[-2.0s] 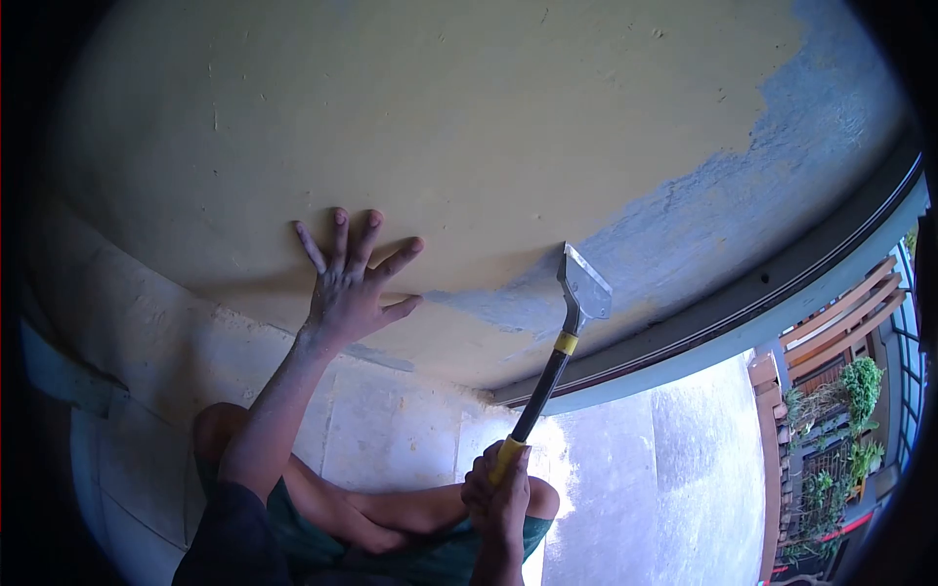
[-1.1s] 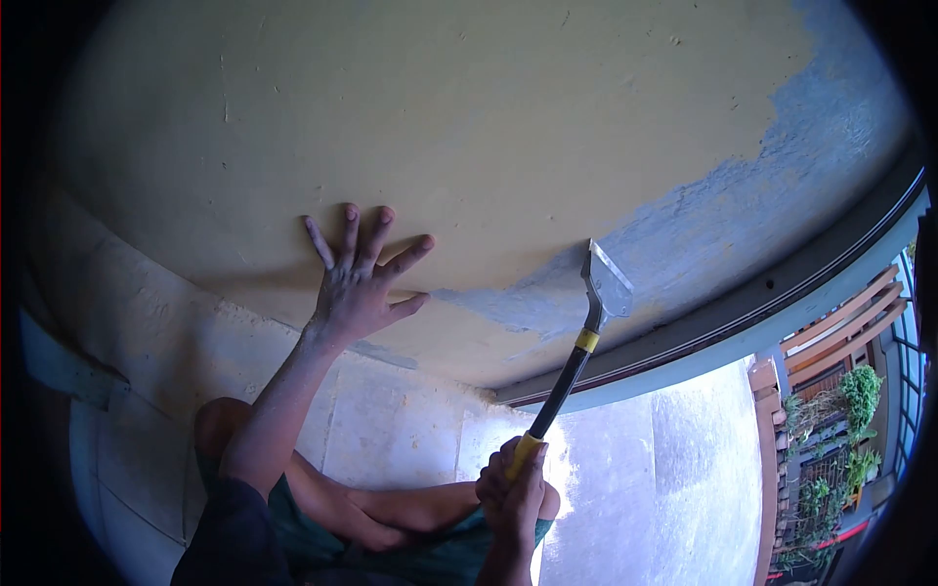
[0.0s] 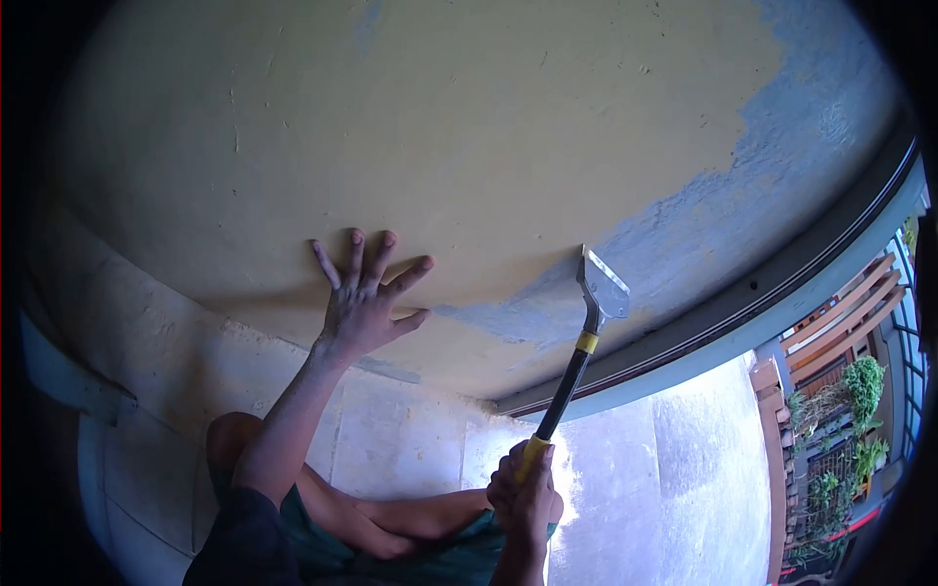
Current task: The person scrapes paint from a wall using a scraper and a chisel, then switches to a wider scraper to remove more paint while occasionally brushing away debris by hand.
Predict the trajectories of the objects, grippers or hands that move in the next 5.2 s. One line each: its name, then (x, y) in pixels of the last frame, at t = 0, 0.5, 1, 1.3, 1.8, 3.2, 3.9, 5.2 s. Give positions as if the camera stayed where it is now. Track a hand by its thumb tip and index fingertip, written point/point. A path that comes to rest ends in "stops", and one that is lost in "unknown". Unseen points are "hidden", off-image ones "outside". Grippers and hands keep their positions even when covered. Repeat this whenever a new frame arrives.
metal scraper with black and yellow handle: (577, 363) (576, 367) (580, 367) (581, 368) (584, 366) (594, 363) (597, 363) (613, 348)
left hand: (425, 312)/(431, 261) (422, 310)/(429, 259) (488, 293)/(531, 220) unknown
right hand: (552, 444)/(515, 463) (552, 445)/(515, 465) (559, 446)/(523, 467) (561, 445)/(524, 462) (566, 443)/(526, 462) (568, 446)/(530, 465) (576, 448)/(537, 466) (584, 442)/(543, 460)

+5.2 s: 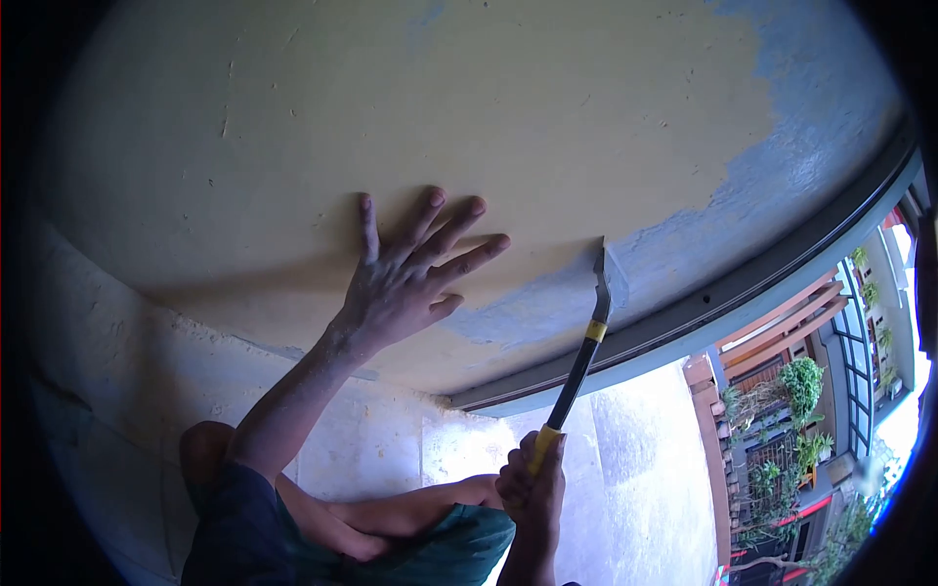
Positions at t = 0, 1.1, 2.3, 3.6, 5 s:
metal scraper with black and yellow handle: (586, 353) (597, 349) (600, 360) (529, 447) (444, 425)
right hand: (562, 437)/(526, 456) (577, 431)/(541, 453) (582, 436)/(545, 457) (504, 504)/(481, 509) (445, 477)/(423, 490)

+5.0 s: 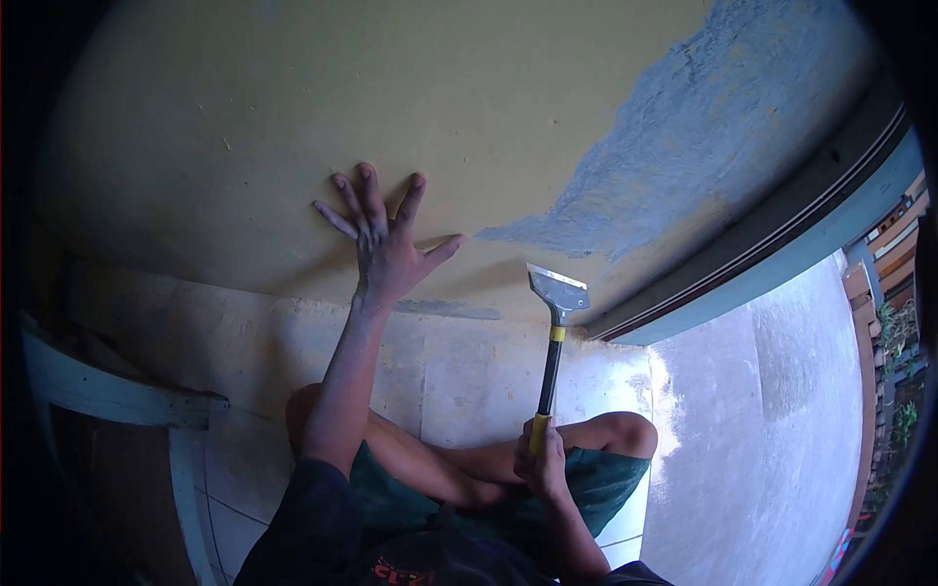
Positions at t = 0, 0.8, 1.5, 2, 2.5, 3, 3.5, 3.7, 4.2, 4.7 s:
metal scraper with black and yellow handle: (553, 359) (544, 347) (551, 341) (552, 348) (551, 344) (556, 324) (531, 402) (513, 410) (494, 354) (607, 328)
right hand: (552, 419)/(527, 434) (531, 397)/(504, 411) (538, 392)/(510, 408) (540, 404)/(512, 416) (540, 398)/(513, 412) (548, 389)/(517, 404) (534, 460)/(520, 451) (529, 452)/(510, 455) (475, 349)/(496, 305) (575, 290)/(581, 312)

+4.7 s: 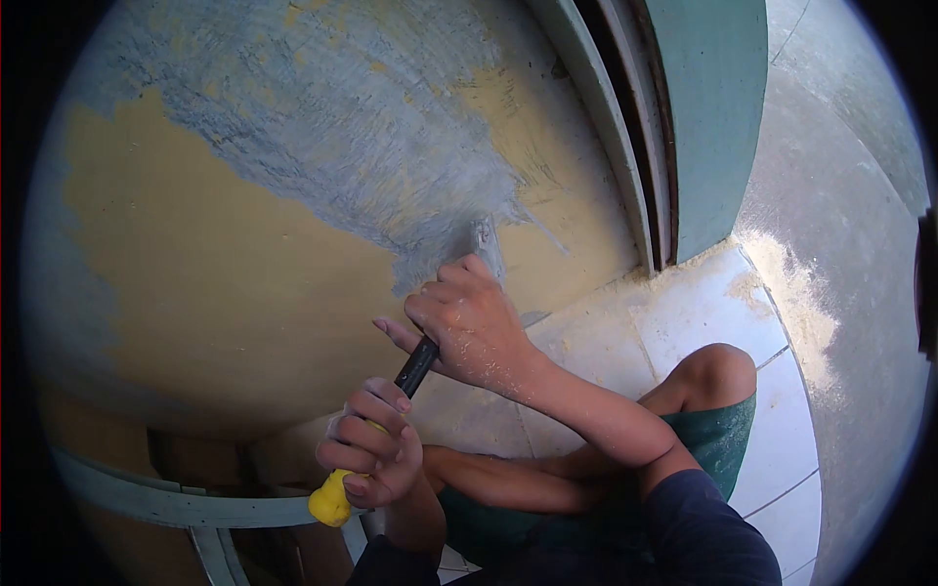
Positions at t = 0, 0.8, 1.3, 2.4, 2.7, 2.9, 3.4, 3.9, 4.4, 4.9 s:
metal scraper with black and yellow handle: (428, 349) (446, 335) (449, 332) (460, 324) (460, 327) (464, 326) (462, 333) (466, 334) stops
left hand: (348, 483)/(369, 463) (366, 464)/(383, 460) (366, 463)/(382, 461) (377, 443)/(393, 448) (381, 449)/(395, 453) (382, 442)/(399, 448) (390, 444)/(402, 450) (400, 453)/(411, 456) (397, 446)/(410, 452) (406, 458)/(417, 462)
right hand: (392, 328)/(437, 331) (417, 308)/(445, 316) (415, 307)/(447, 318) (431, 300)/(457, 308) (431, 301)/(455, 311) (434, 297)/(457, 307) stops

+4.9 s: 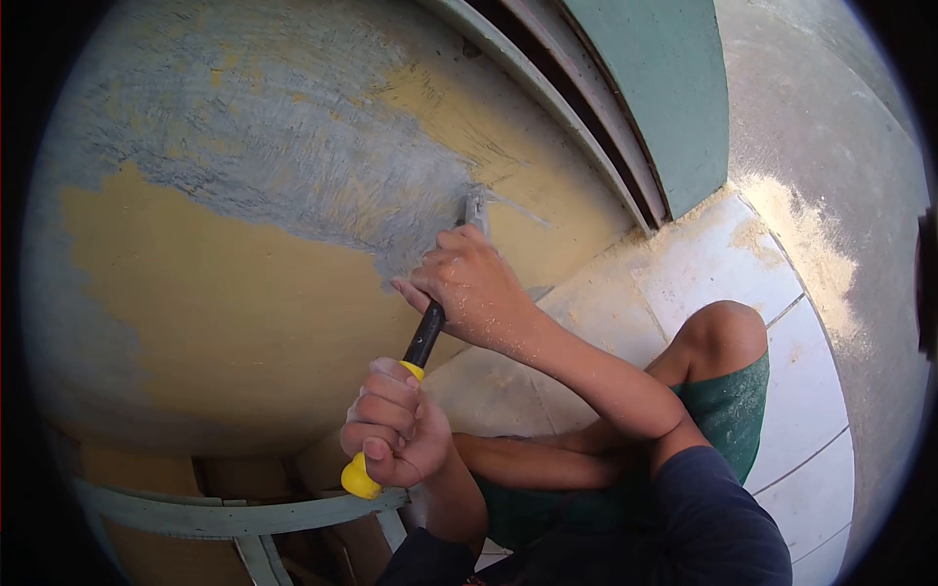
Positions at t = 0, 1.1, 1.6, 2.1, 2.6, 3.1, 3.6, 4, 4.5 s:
metal scraper with black and yellow handle: (432, 319) (649, 337) (584, 244) (554, 249) (579, 239) (586, 229) (573, 216) (618, 251) (617, 418)
left hand: (370, 439)/(390, 444) (575, 504)/(578, 488) (498, 459)/(492, 451) (251, 287)/(210, 255) (262, 266)/(218, 234) (270, 263)/(221, 234) (267, 267)/(228, 235) (368, 358)/(345, 338) (552, 354)/(557, 340)
right hand: (402, 292)/(433, 300) (642, 408)/(606, 399) (565, 366)/(536, 371) (517, 365)/(512, 324) (541, 354)/(526, 320) (528, 355)/(525, 321) (518, 363)/(510, 324) (570, 403)/(573, 357) (568, 484)/(562, 445)

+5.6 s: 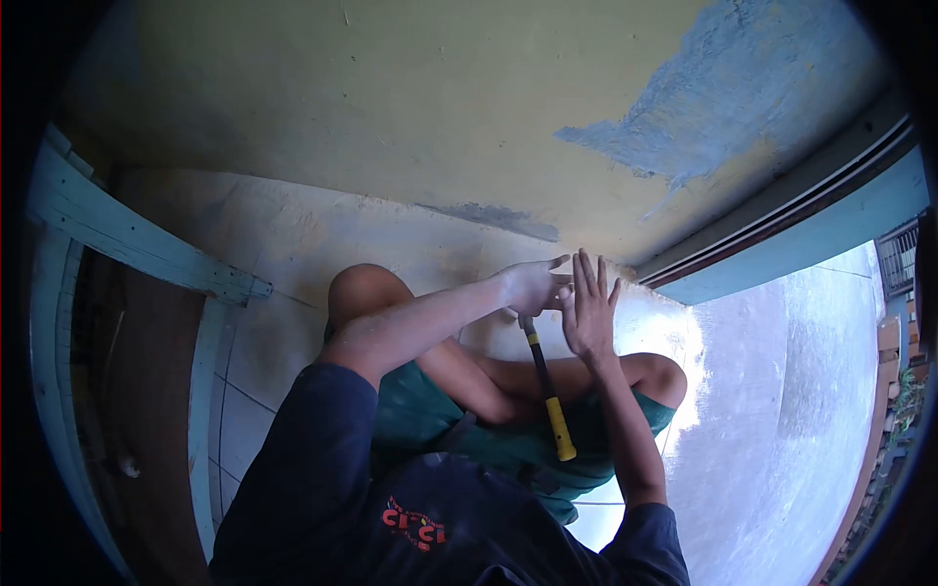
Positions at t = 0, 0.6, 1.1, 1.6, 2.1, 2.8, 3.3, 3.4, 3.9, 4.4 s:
metal scraper with black and yellow handle: (544, 375) (544, 375) (540, 375) (523, 348) (591, 261) (618, 279) (608, 253) (610, 258) (630, 256) (632, 253)
left hand: (541, 308)/(563, 297) (565, 279)/(584, 260) (549, 285)/(572, 274) (512, 119)/(522, 82) (531, 71)/(528, 19) unknown
right hand: (549, 295)/(566, 260) (486, 328)/(493, 281) (556, 396)/(579, 389) (549, 417)/(556, 419) (580, 331)/(562, 321) (595, 315)/(590, 300) (593, 307)/(596, 276) (607, 312)/(605, 281) (629, 298)/(596, 307) (629, 290)/(597, 307)

